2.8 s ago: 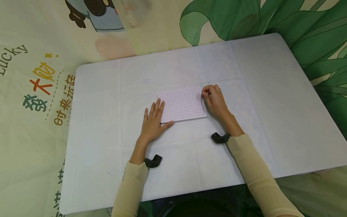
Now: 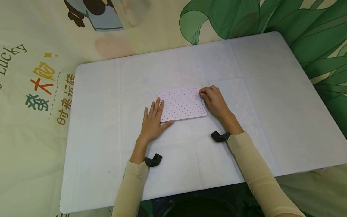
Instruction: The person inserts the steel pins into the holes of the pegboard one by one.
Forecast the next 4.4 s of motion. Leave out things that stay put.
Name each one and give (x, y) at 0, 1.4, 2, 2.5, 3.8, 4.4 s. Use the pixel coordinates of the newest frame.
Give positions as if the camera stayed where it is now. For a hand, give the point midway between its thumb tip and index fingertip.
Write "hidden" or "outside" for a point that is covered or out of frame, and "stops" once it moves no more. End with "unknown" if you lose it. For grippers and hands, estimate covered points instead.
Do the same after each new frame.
right hand: (199, 93) (201, 88) (201, 88) (200, 88) (206, 81) (218, 88)

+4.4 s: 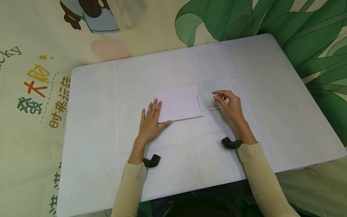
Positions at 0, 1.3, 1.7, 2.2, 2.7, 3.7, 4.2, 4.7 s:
thin steel pin: (215, 109) (215, 109) (213, 110) (212, 110) (214, 105) (204, 90) (200, 93) (198, 94)
right hand: (213, 95) (212, 110) (211, 110) (211, 110) (215, 103) (205, 85) (200, 89) (198, 89)

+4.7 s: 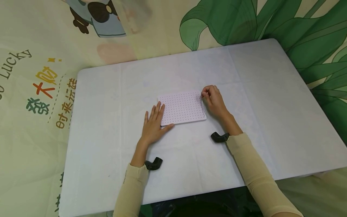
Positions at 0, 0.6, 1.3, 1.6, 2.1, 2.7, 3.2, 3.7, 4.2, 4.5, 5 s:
right hand: (202, 92) (201, 93) (200, 94) (200, 94) (200, 94) (202, 92) (207, 91) (215, 101) (215, 110) stops

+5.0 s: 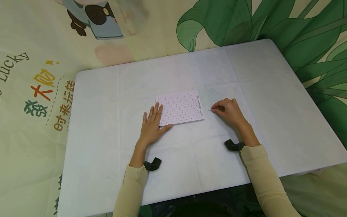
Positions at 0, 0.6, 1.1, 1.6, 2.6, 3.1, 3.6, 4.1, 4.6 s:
thin steel pin: (211, 110) (211, 110) (211, 109) (211, 100) (204, 90) (200, 94) (197, 94) stops
right hand: (212, 110) (212, 110) (212, 108) (212, 100) (206, 89) (202, 89) (198, 91) stops

